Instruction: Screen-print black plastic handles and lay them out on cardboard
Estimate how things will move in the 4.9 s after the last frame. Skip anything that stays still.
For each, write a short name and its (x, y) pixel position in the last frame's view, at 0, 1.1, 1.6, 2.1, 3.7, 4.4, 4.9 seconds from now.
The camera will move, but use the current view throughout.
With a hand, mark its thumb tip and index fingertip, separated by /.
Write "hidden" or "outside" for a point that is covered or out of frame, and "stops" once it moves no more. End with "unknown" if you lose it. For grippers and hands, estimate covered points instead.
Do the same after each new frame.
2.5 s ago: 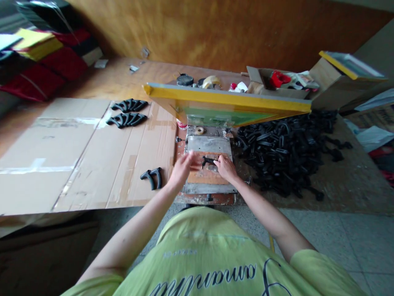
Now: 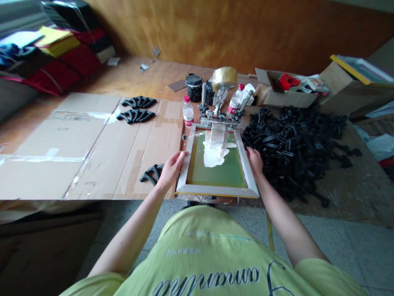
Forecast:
yellow-edged printing screen frame: (217, 162) (214, 161) (238, 114) (227, 105) (219, 158) (212, 162) (213, 161)
ink squeegee: (217, 136) (215, 160) hidden hidden (220, 130) (216, 167) (217, 157)
black plastic handle: hidden hidden (217, 163) (192, 171) (143, 182) stops
left hand: (184, 153)/(188, 152) (190, 165)/(187, 159) (172, 104)/(188, 113) (200, 170)/(203, 176) (179, 148)/(187, 150) (191, 170)/(188, 163) (190, 168)/(187, 163)

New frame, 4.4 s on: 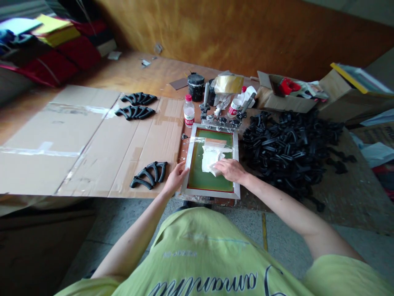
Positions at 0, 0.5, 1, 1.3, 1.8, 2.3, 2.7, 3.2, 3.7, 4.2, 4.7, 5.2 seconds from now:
yellow-edged printing screen frame: (212, 163) (213, 162) (240, 126) (244, 109) (244, 109) (244, 109) (244, 109) (244, 109) (244, 109) (244, 109) (221, 161) (214, 162)
ink squeegee: (217, 169) (218, 158) (226, 106) (226, 106) (226, 106) (226, 106) (226, 106) (226, 106) (226, 106) (226, 106) (226, 106) (214, 160)
black plastic handle: (163, 171) (163, 171) (163, 171) (163, 171) (163, 171) (163, 171) (164, 170) (160, 163) (143, 127) stops
black plastic handle: (155, 172) (155, 172) (155, 172) (155, 172) (155, 172) (155, 172) (157, 171) (152, 163) (136, 124) stops
black plastic handle: (148, 176) (148, 176) (148, 176) (148, 176) (148, 176) (148, 176) (149, 174) (142, 164) (128, 122) (130, 126) stops
black plastic handle: (141, 182) (141, 182) (141, 182) (141, 182) (141, 182) (141, 182) (142, 180) (133, 169) (118, 122) (123, 127) stops
black plastic handle: hidden hidden (216, 164) (213, 161) (141, 182) (133, 187) (133, 188) (126, 177) (111, 126) (115, 128) stops
black plastic handle: hidden hidden hidden hidden hidden (246, 148) (213, 162) (209, 163) (206, 160) (209, 161) hidden hidden
left hand: (190, 170)/(187, 163) (189, 168)/(187, 162) (177, 110)/(190, 115) (192, 132)/(198, 137) (154, 177)/(160, 182) (141, 181)/(145, 194) (166, 178)/(155, 175) (161, 171)/(152, 167) (140, 133)/(135, 129) (157, 120)/(155, 115) (186, 149)/(189, 152) (190, 166)/(186, 159)
right hand: (220, 168)/(216, 170) (214, 163)/(212, 159) (234, 149)/(235, 150) (218, 163)/(220, 163) (245, 156)/(240, 156) (246, 152)/(249, 142) (218, 164)/(210, 160) (216, 163)/(207, 161) (213, 163)/(206, 160) (202, 175)/(202, 158) (250, 145)/(246, 143) (219, 162)/(215, 163)

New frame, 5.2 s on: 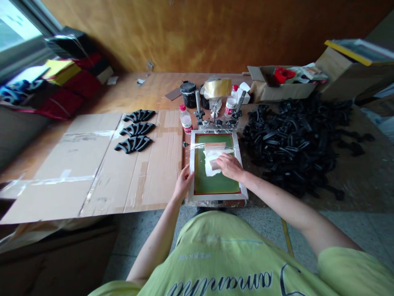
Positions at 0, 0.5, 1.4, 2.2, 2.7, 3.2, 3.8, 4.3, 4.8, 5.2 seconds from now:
yellow-edged printing screen frame: (217, 165) (219, 166) (233, 111) (233, 111) (228, 109) (218, 164) (215, 166) (215, 165) (230, 132) (226, 110)
ink squeegee: (216, 164) (220, 174) hidden hidden hidden (217, 138) (219, 173) (217, 162) (215, 120) (215, 120)
black plastic handle: hidden hidden (215, 163) hidden hidden (165, 178) stops
left hand: (194, 173)/(190, 166) (195, 172)/(191, 166) (197, 150)/(202, 152) unknown
right hand: (221, 164)/(218, 166) (220, 172)/(217, 173) (220, 166)/(222, 165) (270, 154)/(266, 150) (218, 167)/(210, 164) (243, 147)/(239, 145) (223, 171)/(220, 173) (217, 165)/(213, 160) (230, 156)/(233, 156) (213, 170)/(215, 171)

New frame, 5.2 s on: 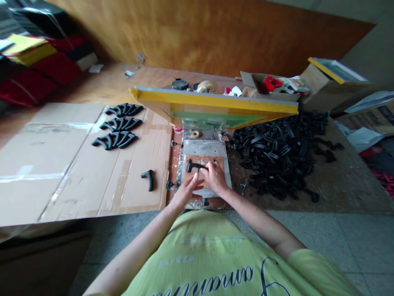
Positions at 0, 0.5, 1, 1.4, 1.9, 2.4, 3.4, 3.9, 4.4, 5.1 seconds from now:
yellow-edged printing screen frame: (212, 109) (212, 109) (212, 109) (214, 143) (203, 167) (202, 167) (219, 109) (219, 109) (219, 109) (205, 167)
ink squeegee: (204, 119) (204, 119) (204, 119) (204, 119) (199, 154) (201, 169) hidden hidden hidden (206, 141)
black plastic handle: (196, 166) (137, 184) (132, 188) stops
black plastic handle: hidden hidden (206, 170) (201, 169) hidden hidden (202, 166) (123, 195) stops
left hand: (196, 170)/(200, 175) (146, 181)/(146, 190) (152, 137)/(161, 140) (153, 130)/(171, 133) (180, 175)/(177, 168) (180, 175)/(178, 169) (176, 145)/(185, 148) (142, 184)/(149, 188) unknown
right hand: (201, 171)/(203, 173) (248, 154)/(246, 157) (213, 168)/(206, 164) (214, 167)/(209, 165) (204, 157)/(203, 154) (208, 170)/(204, 171) (208, 166)/(211, 166) (244, 161)/(241, 160) (214, 168)/(207, 164) (232, 144)/(229, 141)

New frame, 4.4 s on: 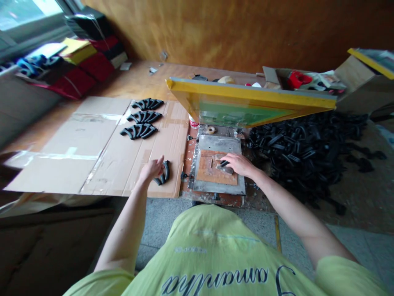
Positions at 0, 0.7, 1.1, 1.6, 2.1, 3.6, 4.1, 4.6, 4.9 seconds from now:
yellow-edged printing screen frame: (246, 104) (220, 162) (218, 161) (218, 161) (224, 154) (248, 104) (248, 104) (223, 159) (217, 161)
ink squeegee: hidden (222, 137) (220, 154) (219, 169) (224, 128) (224, 128) (224, 128) (224, 128) (220, 145)
black plastic handle: (223, 164) hidden hidden hidden hidden (146, 179) stops
right hand: (228, 164)/(222, 160) (249, 142)/(246, 138) (220, 158)/(219, 158) (222, 168)/(218, 169) (250, 126)/(251, 124) (258, 163)/(251, 161) (218, 166)/(214, 164) (251, 149)/(246, 150) (221, 149)/(222, 144)

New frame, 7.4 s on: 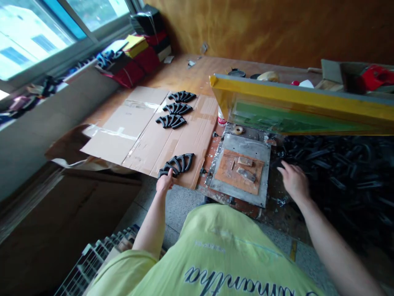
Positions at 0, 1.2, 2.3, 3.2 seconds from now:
yellow-edged printing screen frame: (295, 109) (295, 109) (244, 170) (243, 167)
ink squeegee: hidden (274, 106) (274, 106) (242, 172)
black plastic handle: (190, 160) (174, 138) stops
black plastic handle: (183, 161) (169, 135) stops
black plastic handle: (177, 163) (163, 133) (164, 137) (164, 137)
black plastic handle: (171, 167) (156, 132) (158, 138) (158, 138)
black plastic handle: (165, 173) (150, 136) stops
left hand: (173, 169)/(173, 178) (170, 145)/(166, 139) (216, 165)/(212, 154) (216, 166)/(214, 160)
right hand: (279, 169)/(279, 164) (242, 167)/(237, 162) (259, 151)/(265, 137) (240, 171)/(238, 170)

